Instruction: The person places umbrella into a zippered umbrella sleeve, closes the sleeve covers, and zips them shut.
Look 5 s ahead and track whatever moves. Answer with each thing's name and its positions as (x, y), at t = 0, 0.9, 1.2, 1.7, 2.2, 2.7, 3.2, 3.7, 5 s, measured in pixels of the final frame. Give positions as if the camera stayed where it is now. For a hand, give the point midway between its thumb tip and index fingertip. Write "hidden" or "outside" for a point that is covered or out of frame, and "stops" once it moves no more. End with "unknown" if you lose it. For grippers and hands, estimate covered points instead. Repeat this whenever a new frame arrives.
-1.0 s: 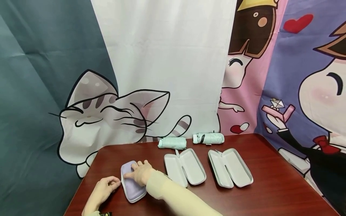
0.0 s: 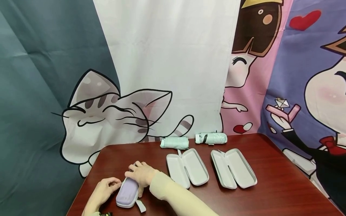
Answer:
left hand: (120, 186) (119, 187) (119, 188) (118, 187) (116, 188) (114, 188) (113, 188) stops

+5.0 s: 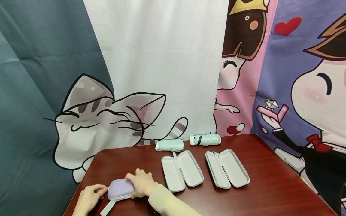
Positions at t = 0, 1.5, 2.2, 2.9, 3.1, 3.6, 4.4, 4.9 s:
left hand: (105, 191) (106, 189) (108, 187) (110, 184) (111, 182) (112, 183) (119, 174) (120, 171)
right hand: (127, 192) (126, 188) (126, 188) (127, 185) (127, 184) (126, 185) (126, 184) (129, 188)

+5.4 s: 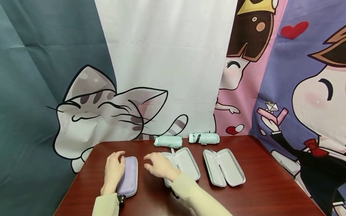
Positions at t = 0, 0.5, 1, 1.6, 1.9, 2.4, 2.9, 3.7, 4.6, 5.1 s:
folded mint green umbrella: (168, 142) (168, 142) (168, 142) (168, 142) (168, 142) (168, 141) (168, 141) (167, 140) (174, 146) (181, 158)
left hand: (122, 155) (140, 155) (155, 160) (162, 167) (163, 168) (162, 168) stops
right hand: (143, 163) (162, 148) (169, 143) (170, 142) (168, 141) (167, 142) (167, 142) (166, 141) (172, 143) (180, 154)

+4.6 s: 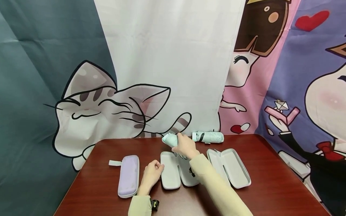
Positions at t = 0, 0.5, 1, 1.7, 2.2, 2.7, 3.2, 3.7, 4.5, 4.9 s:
folded mint green umbrella: (177, 146) (183, 159) (188, 165) stops
left hand: (161, 168) (161, 168) (161, 169) (161, 169) (161, 169) (161, 169) (161, 168) (161, 167) (175, 155) (185, 155)
right hand: (174, 142) (183, 154) (189, 161) (186, 162) (187, 160) (193, 158) (195, 159) stops

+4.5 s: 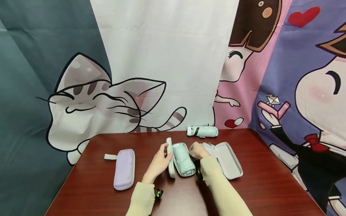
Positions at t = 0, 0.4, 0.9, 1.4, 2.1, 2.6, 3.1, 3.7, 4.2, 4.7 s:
left hand: (170, 149) (180, 149) (186, 150) (188, 151) (188, 152) (180, 149) (170, 155) (172, 157) (171, 158) (169, 160)
right hand: (190, 155) (190, 155) (191, 155) (192, 155) (190, 153) (182, 149) (182, 155) (185, 158) (183, 158) (180, 161)

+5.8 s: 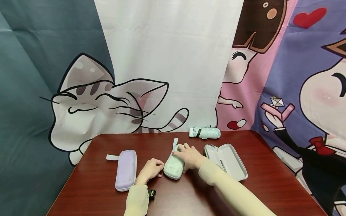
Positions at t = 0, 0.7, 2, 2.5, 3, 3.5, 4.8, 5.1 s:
left hand: (164, 168) (159, 172) (155, 173) (154, 174) stops

